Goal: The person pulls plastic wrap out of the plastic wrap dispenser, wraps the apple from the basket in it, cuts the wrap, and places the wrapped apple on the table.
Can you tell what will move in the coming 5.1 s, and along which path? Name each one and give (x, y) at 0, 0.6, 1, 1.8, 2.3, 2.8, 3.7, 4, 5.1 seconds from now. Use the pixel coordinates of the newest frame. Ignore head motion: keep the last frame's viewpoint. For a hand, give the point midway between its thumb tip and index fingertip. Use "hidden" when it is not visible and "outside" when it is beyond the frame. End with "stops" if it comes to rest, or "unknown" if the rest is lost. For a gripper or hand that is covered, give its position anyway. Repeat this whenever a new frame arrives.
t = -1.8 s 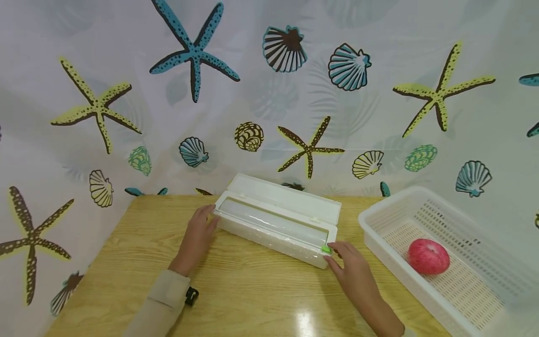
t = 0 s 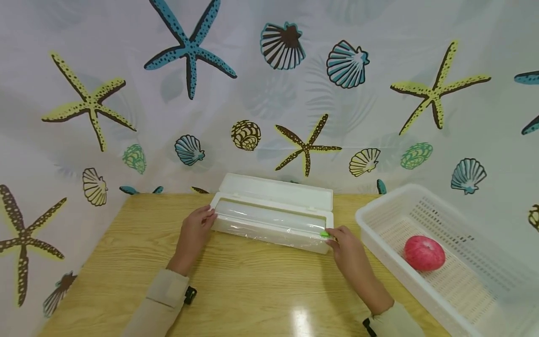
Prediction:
white plastic wrap dispenser: (272, 216) (273, 211) (273, 207) stops
clear plastic wrap sheet: (269, 231) (271, 227) (272, 223) (273, 221) (273, 218) (273, 219) (274, 211) stops
left hand: (221, 211) (222, 212) (224, 210) (225, 210) (226, 210) (225, 210) (239, 214) (237, 213) (230, 209)
right hand: (324, 233) (326, 222) (327, 217) (327, 212) (329, 211) (324, 209) (314, 213) (315, 211) (317, 207)

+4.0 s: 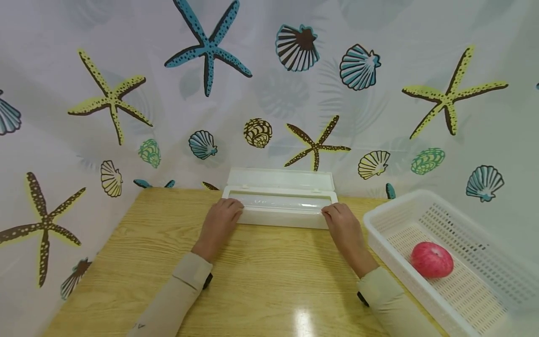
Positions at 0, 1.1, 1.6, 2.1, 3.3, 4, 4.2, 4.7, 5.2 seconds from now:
clear plastic wrap sheet: (281, 206) (280, 204) (280, 202) (279, 201) (281, 202) (281, 208) (281, 209) (281, 213) (281, 219)
left hand: (246, 208) (239, 204) (238, 202) (236, 201) (232, 201) (228, 212) (227, 214) (225, 221) (222, 230)
right hand: (322, 211) (324, 206) (325, 205) (328, 205) (334, 207) (338, 215) (339, 218) (341, 222) (344, 233)

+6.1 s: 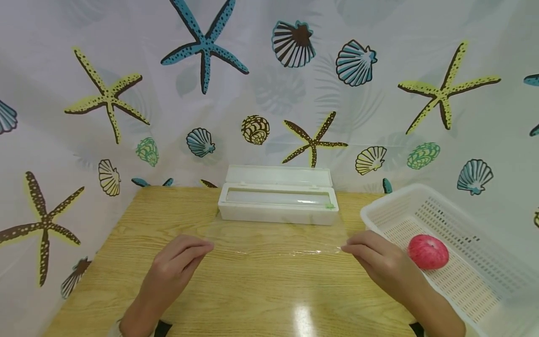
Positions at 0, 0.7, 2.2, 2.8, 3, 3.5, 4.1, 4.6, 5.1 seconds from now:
clear plastic wrap sheet: (278, 226) (279, 232) (279, 244) (279, 249) (279, 253) (280, 256) (278, 260) stops
left hand: (214, 247) (210, 260) (205, 289) (204, 301) (207, 307) (209, 313) (213, 319) (216, 323) (218, 324)
right hand: (344, 248) (349, 263) (353, 292) (354, 305) (352, 308) (348, 315) (342, 321) (339, 324) (337, 323)

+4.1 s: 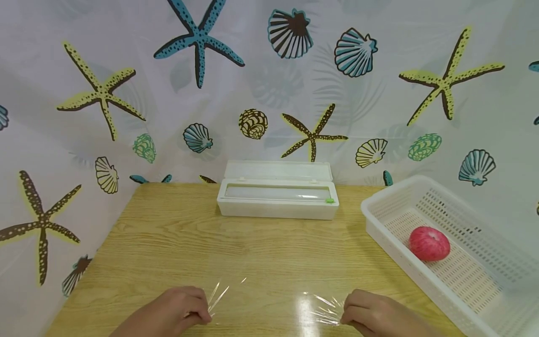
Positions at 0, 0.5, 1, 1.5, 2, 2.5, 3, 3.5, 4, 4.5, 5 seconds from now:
left hand: (213, 316) (215, 319) (218, 320) (221, 319) stops
right hand: (341, 316) (338, 319) (337, 317) (337, 319) (335, 319) (335, 320) (335, 320) (334, 319) (353, 284) (406, 234) (420, 236)

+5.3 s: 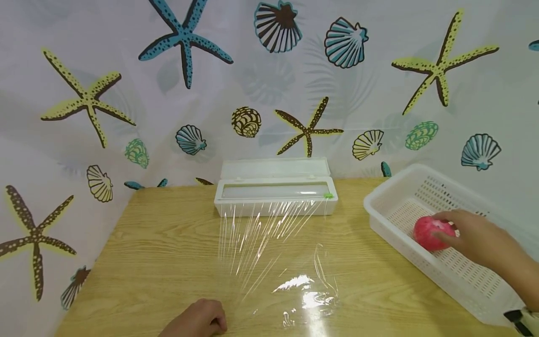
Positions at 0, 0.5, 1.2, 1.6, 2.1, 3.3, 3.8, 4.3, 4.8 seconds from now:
red apple: (434, 233) (433, 232) (440, 233) (438, 234) (434, 227) (389, 220) (360, 228) (332, 240) (303, 245)
right hand: (425, 227) (423, 228) (429, 226) (426, 227) (421, 221) (377, 217) (349, 226) (323, 236) (295, 242)

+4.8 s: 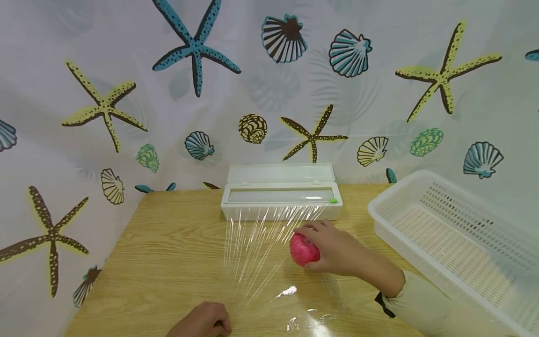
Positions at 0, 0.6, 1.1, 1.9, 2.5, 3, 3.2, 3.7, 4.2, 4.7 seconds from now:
red apple: (307, 248) (282, 253) (277, 254) (278, 258) stops
right hand: (299, 246) (275, 250) (270, 251) (272, 254) (275, 258) (279, 259) (292, 259) (329, 283) (341, 307) (336, 310)

